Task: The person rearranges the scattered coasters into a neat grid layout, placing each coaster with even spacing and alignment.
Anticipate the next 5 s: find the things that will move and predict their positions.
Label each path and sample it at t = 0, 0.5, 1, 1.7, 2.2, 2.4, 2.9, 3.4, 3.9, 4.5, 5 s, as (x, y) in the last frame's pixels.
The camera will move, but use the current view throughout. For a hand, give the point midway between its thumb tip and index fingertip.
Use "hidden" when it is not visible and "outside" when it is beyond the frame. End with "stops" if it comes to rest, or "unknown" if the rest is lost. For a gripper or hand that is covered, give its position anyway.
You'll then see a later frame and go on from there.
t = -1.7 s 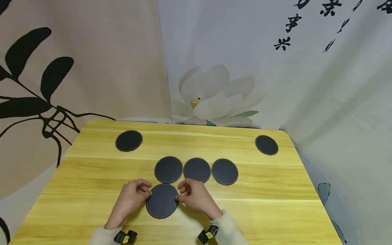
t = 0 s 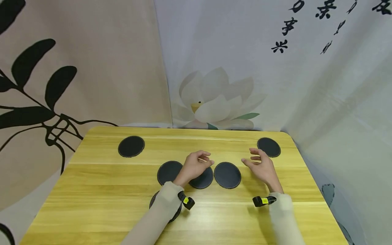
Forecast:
round black coaster: (269, 147) (269, 147) (269, 147) (268, 148) (266, 148) (265, 149) (266, 151) (263, 153) (260, 155) (252, 158) (244, 159)
left hand: (209, 158) (229, 151) (244, 148) (253, 146) (254, 146) (254, 146) (255, 146) (251, 149) (245, 151) (238, 152) (230, 153)
right hand: (243, 154) (260, 148) (274, 145) (274, 145) (269, 147) (268, 148) (269, 149) (268, 150) (266, 151) (259, 155) (251, 156)

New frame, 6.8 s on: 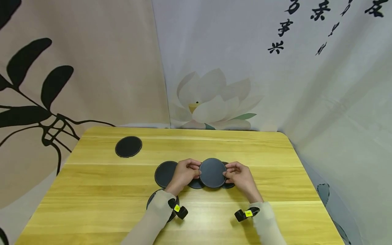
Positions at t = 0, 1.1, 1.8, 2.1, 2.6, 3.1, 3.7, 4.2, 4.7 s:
round black coaster: (213, 173) (197, 196) (196, 204) stops
left hand: (198, 168) (182, 191) (180, 197) (180, 197) (179, 199) (180, 195) (166, 172) (142, 153) (122, 146)
right hand: (221, 169) (206, 192) (205, 200) (205, 201) (205, 202) (203, 196) (189, 177) (174, 165) (160, 156)

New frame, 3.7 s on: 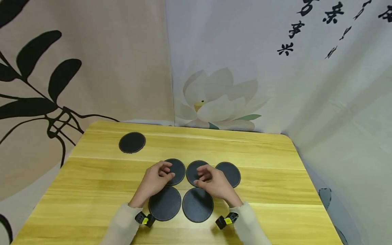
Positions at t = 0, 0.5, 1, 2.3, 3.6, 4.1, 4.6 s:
left hand: (169, 170) (146, 150) (126, 142) (116, 133) (120, 139) (122, 139) (125, 143)
right hand: (192, 176) (178, 163) (164, 153) (146, 145) (142, 143) (143, 143) (147, 143)

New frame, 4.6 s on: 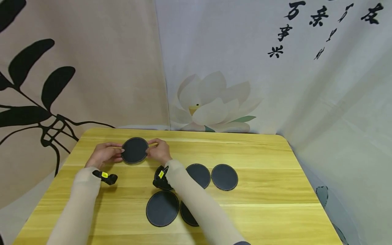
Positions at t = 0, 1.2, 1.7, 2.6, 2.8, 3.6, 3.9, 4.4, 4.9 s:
round black coaster: (135, 150) (152, 155) (162, 158) (187, 166) (193, 168) (217, 183) (223, 190) (228, 202) (229, 207)
left hand: (120, 148) (136, 153) (146, 155) (171, 163) (178, 165) (201, 178) (206, 184) (211, 195) (213, 200)
right hand: (143, 147) (161, 151) (170, 154) (196, 161) (202, 164) (225, 178) (231, 184) (236, 197) (237, 203)

